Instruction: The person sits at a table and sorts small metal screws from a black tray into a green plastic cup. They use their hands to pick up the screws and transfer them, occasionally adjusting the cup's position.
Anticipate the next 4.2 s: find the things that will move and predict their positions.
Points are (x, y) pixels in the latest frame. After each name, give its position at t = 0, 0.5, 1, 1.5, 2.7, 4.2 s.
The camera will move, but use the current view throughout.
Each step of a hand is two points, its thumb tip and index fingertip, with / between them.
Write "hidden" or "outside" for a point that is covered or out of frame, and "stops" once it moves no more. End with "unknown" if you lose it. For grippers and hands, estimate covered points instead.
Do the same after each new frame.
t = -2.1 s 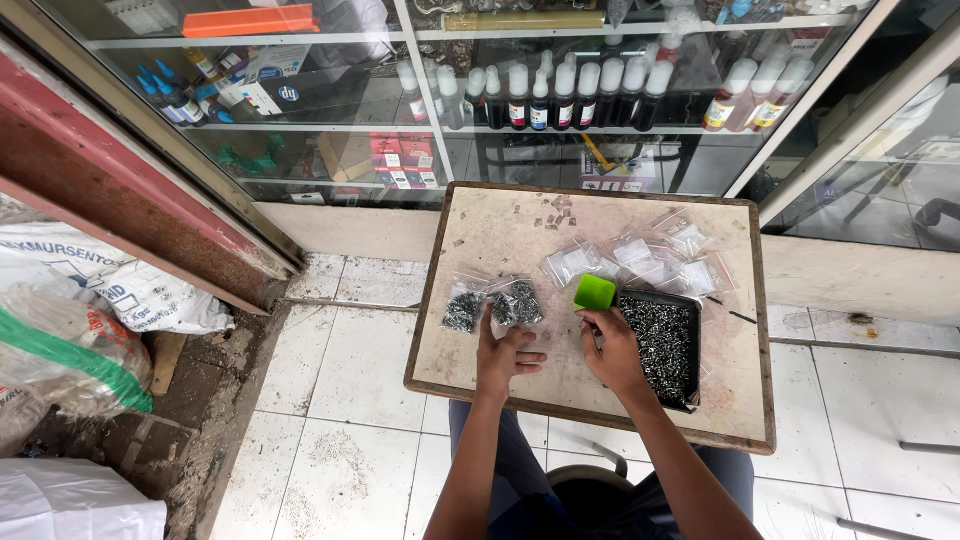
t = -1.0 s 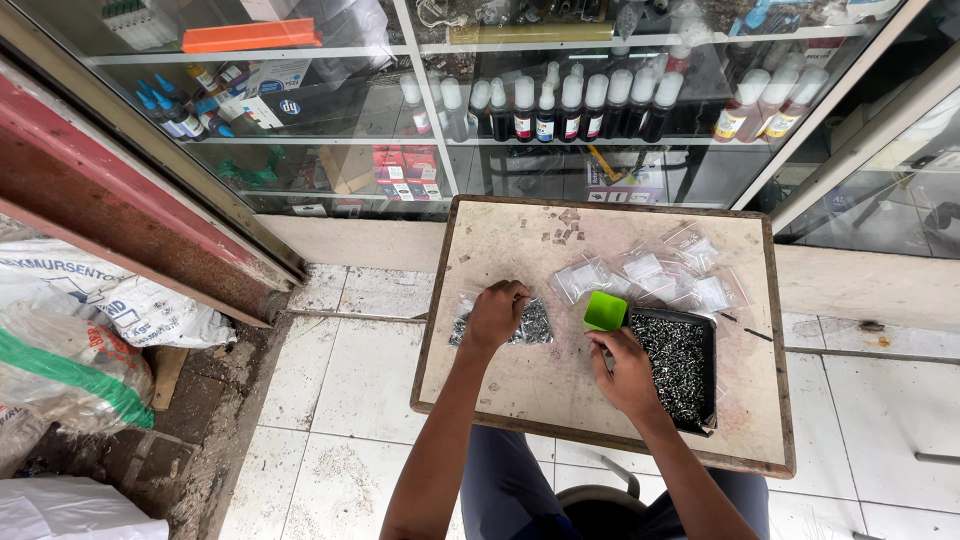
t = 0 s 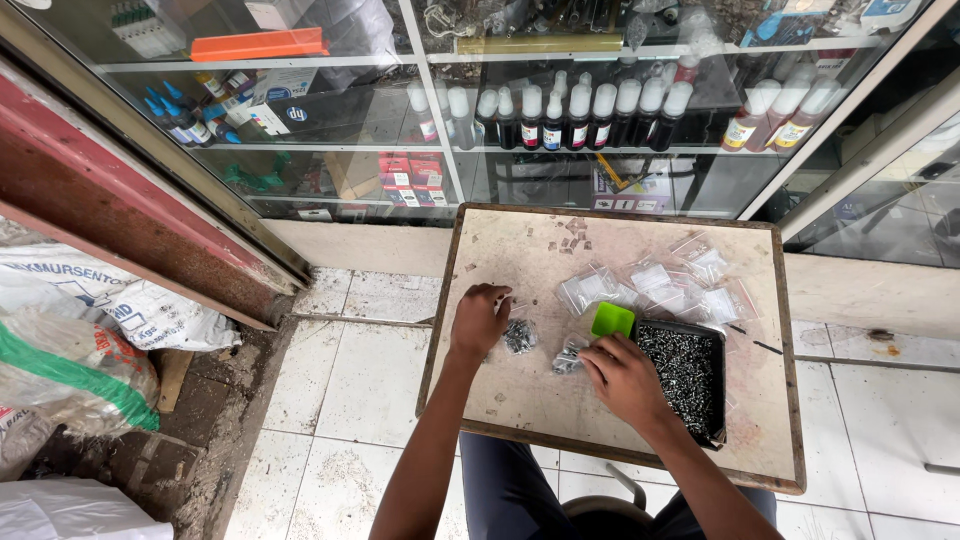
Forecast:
zip bag filled with screws: (569, 357) (587, 366) (585, 371) (599, 368) stops
left hand: (509, 300)/(511, 291) (513, 304)/(519, 295) (606, 348)/(606, 334) (598, 368)/(605, 358) (593, 344)/(595, 329) (529, 330)/(535, 323)
right hand: (584, 355)/(583, 360) (605, 371)/(602, 368) (606, 368)/(600, 368) (607, 370)/(602, 372) stops

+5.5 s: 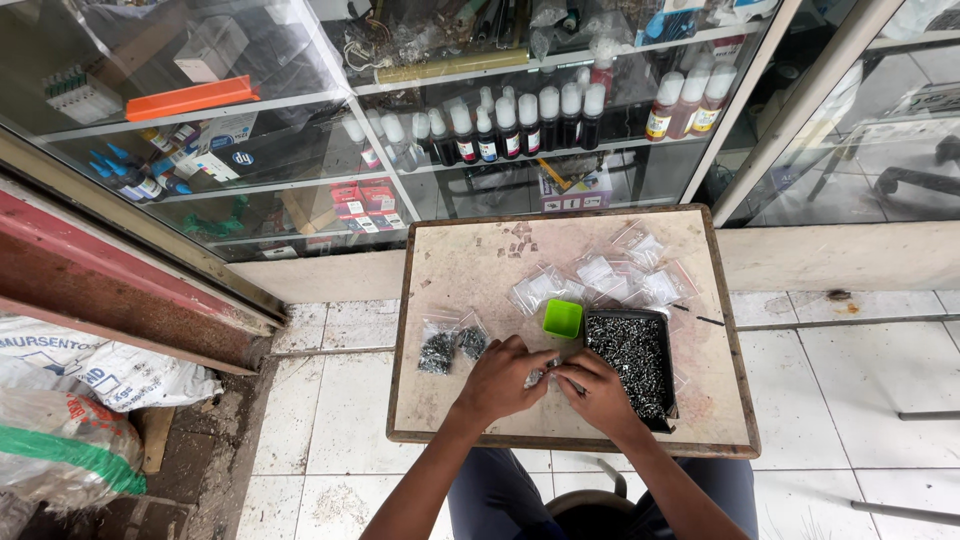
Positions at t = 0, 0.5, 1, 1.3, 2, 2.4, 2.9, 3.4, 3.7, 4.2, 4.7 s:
zip bag filled with screws: (537, 375) (530, 381) (532, 375) (536, 377) (538, 382) (541, 378) (537, 377) (540, 383) (530, 382) (506, 341) (505, 339)
left hand: (540, 376)/(557, 352) (509, 377)/(541, 365) (496, 371)/(539, 353) (504, 375)/(539, 360) (524, 374)/(521, 375) (534, 369)/(526, 374) (526, 371)/(520, 378) (533, 379)/(535, 376) (511, 367)/(507, 382) (552, 369)/(536, 340) (540, 352)/(521, 321)
right hand: (556, 369)/(550, 369) (540, 380)/(542, 372) (544, 379)/(548, 379) (543, 379)/(549, 374) (547, 372)/(550, 372) (547, 370)/(547, 366) (545, 373)/(546, 368) (545, 379)/(547, 379) (542, 366)/(535, 369) (573, 344)/(566, 332) (572, 347)/(563, 338)

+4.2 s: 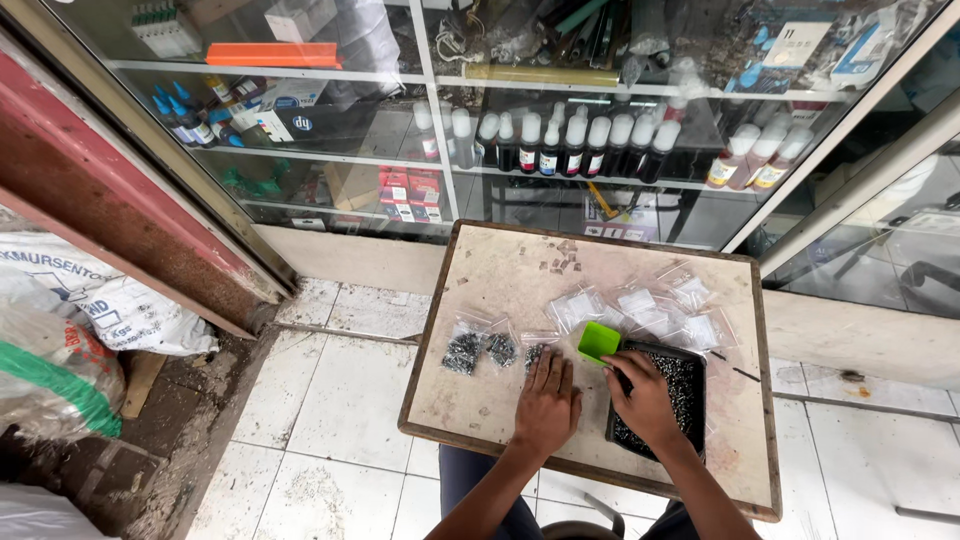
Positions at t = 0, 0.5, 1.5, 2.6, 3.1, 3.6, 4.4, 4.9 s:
empty clear zip bag: (573, 309) (573, 309) (573, 309) (573, 309) (573, 309) (579, 310) (574, 423) (573, 417)
left hand: (582, 392)/(569, 359) (570, 373)/(555, 338) (494, 343)/(474, 319) (548, 354)/(526, 325) (561, 345)/(562, 301) (575, 326)/(581, 319) (591, 423)/(587, 414) (583, 420)/(579, 406)
right hand: (608, 370)/(602, 357) (606, 373)/(598, 362) (665, 412)/(660, 399) (664, 418)/(660, 407) (653, 425)/(650, 416) (656, 426)/(653, 419) (627, 431)/(630, 416) (581, 436)/(583, 416)

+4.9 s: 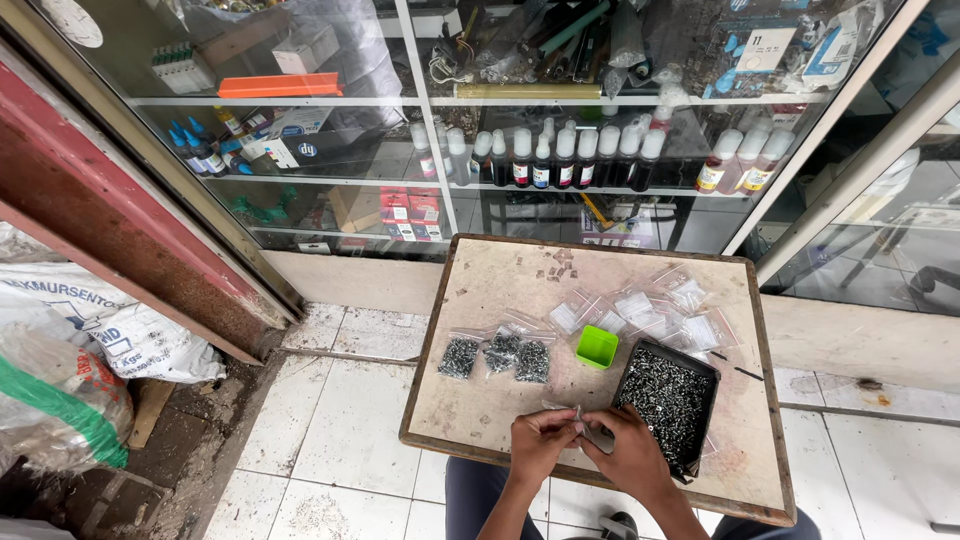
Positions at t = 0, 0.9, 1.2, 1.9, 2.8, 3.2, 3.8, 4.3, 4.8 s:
empty clear zip bag: (571, 422) (591, 426) (601, 438) (580, 420) (588, 420) (589, 419) (589, 421) (564, 396) (576, 410)
left hand: (582, 425)/(578, 412) (599, 435)/(606, 387) (603, 444)/(624, 399) (589, 436)/(580, 387) (596, 433)/(588, 387) (599, 434)/(588, 387) (596, 434)/(590, 389) (574, 412)/(555, 364) (613, 377)/(599, 318)
right hand: (581, 442)/(583, 421) (603, 428)/(599, 425) (610, 435)/(618, 436) (671, 406)/(673, 384) (635, 436)/(622, 417) (647, 414)/(639, 402) (657, 387)/(651, 389) (618, 340)/(612, 343) (614, 334)/(610, 329)

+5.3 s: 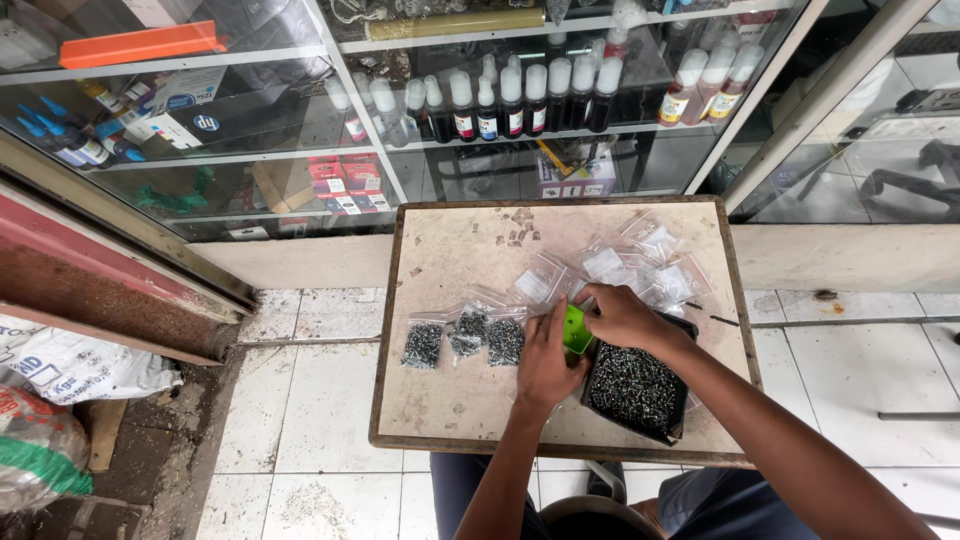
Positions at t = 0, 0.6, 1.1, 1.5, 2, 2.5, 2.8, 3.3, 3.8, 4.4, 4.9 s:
left hand: (580, 359)/(560, 294) (586, 359)/(557, 298) (588, 359)/(558, 297) (585, 354)/(565, 299) (585, 354)/(567, 300) (587, 353)/(569, 302) (587, 356)/(569, 303) (587, 353)/(567, 303) (588, 353)/(563, 305) (587, 351)/(560, 307) (582, 353)/(565, 317)
right hand: (588, 316)/(576, 307) (582, 307)/(563, 293) (579, 296)/(578, 301) (577, 308)/(581, 325) (583, 311)/(586, 307) (587, 318)/(584, 318) (586, 317)/(580, 322) (582, 345)/(586, 338) (578, 352)/(579, 334) (578, 354)/(580, 336) (614, 330)/(612, 336)

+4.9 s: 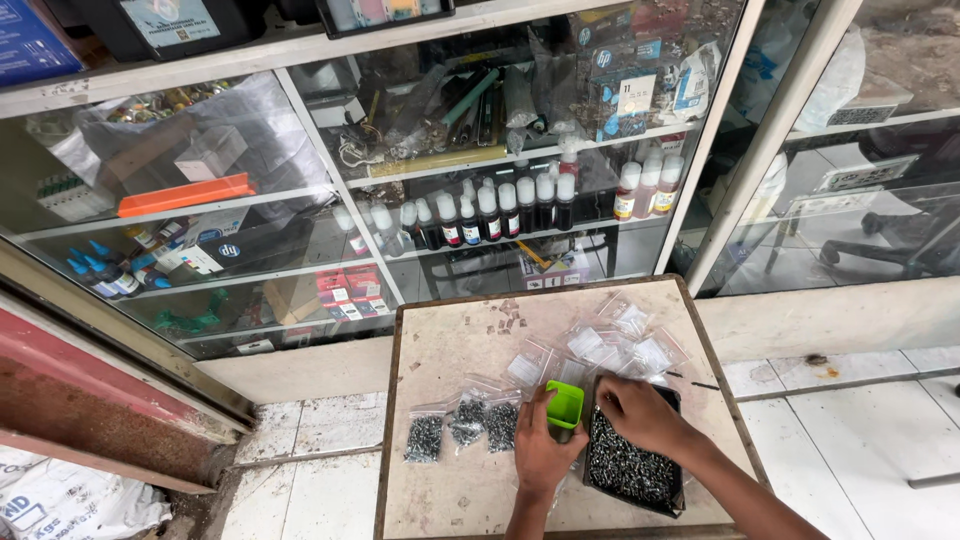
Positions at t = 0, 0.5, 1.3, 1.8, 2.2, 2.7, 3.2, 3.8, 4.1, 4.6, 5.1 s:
green plastic cup: (564, 407) (555, 413) (644, 388) (544, 402) (555, 406) (558, 408) (560, 406) (563, 407) (565, 407) (568, 409) (570, 415)
left hand: (574, 425)/(554, 390) (564, 419)/(544, 390) (642, 407)/(664, 391) (566, 422)/(525, 386) (571, 431)/(538, 392) (572, 430)/(543, 394) (574, 429)/(546, 393) (579, 429)/(550, 395) stops
right hand: (601, 399)/(600, 405) (566, 424)/(554, 418) (632, 404)/(621, 407) (616, 407)/(610, 418) (630, 409)/(607, 388) (630, 473)/(617, 442) (626, 475)/(611, 464) (627, 399)/(627, 408) (618, 394)/(628, 407) (599, 394)/(588, 402) (570, 385)/(559, 399)

